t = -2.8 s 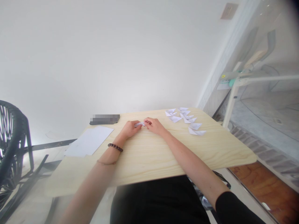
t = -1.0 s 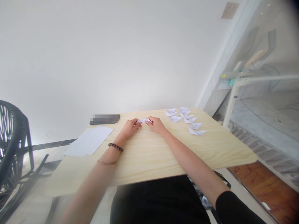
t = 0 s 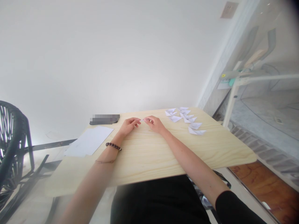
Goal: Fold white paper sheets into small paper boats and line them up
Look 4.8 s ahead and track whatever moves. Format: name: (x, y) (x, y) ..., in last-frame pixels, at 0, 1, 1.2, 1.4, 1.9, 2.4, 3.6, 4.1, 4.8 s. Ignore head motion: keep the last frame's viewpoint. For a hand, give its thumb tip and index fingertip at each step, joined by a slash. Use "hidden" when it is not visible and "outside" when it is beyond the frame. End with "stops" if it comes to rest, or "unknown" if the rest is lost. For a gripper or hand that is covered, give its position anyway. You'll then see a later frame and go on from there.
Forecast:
left hand: (139, 120)/(141, 121) (141, 124)/(142, 124) (141, 124)/(142, 125) (141, 124)/(142, 125) (141, 124)/(141, 125) (141, 124)/(141, 124) (137, 124)/(137, 124) (138, 125)/(140, 124) (142, 124)/(143, 127)

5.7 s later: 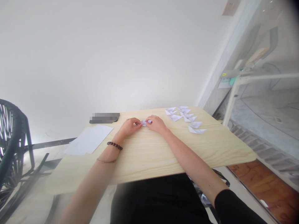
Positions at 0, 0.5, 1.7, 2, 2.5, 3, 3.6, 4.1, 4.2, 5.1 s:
left hand: (142, 125)/(142, 125) (143, 125)/(143, 125) (142, 126)/(142, 124) (141, 124)/(140, 123) (141, 125)/(141, 123) (141, 125)/(141, 124) (138, 121)/(138, 120) (138, 121)/(138, 119) (139, 121)/(139, 119) (139, 122)/(139, 122)

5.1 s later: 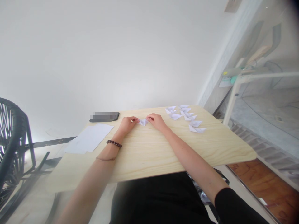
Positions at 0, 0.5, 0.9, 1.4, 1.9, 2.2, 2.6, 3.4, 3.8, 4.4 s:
left hand: (139, 121)/(140, 121) (139, 122)/(141, 118) (141, 123)/(142, 122) (144, 125)/(143, 121) (145, 124)/(143, 122) (144, 124)/(142, 122) (143, 123)/(142, 122) (139, 120)/(139, 120) stops

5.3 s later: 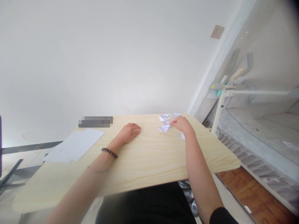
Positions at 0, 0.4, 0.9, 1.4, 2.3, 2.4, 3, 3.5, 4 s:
left hand: (140, 132)/(141, 129) (140, 132)/(141, 131) (141, 133)/(142, 131) (127, 133)/(130, 130) (102, 136)/(99, 132) (102, 136)/(99, 132) (103, 136)/(104, 133) (104, 135)/(104, 130) (101, 135)/(103, 131)
right hand: (170, 125)/(171, 126) (176, 127)/(176, 128) (165, 126)/(166, 126) (141, 129)/(139, 127) stops

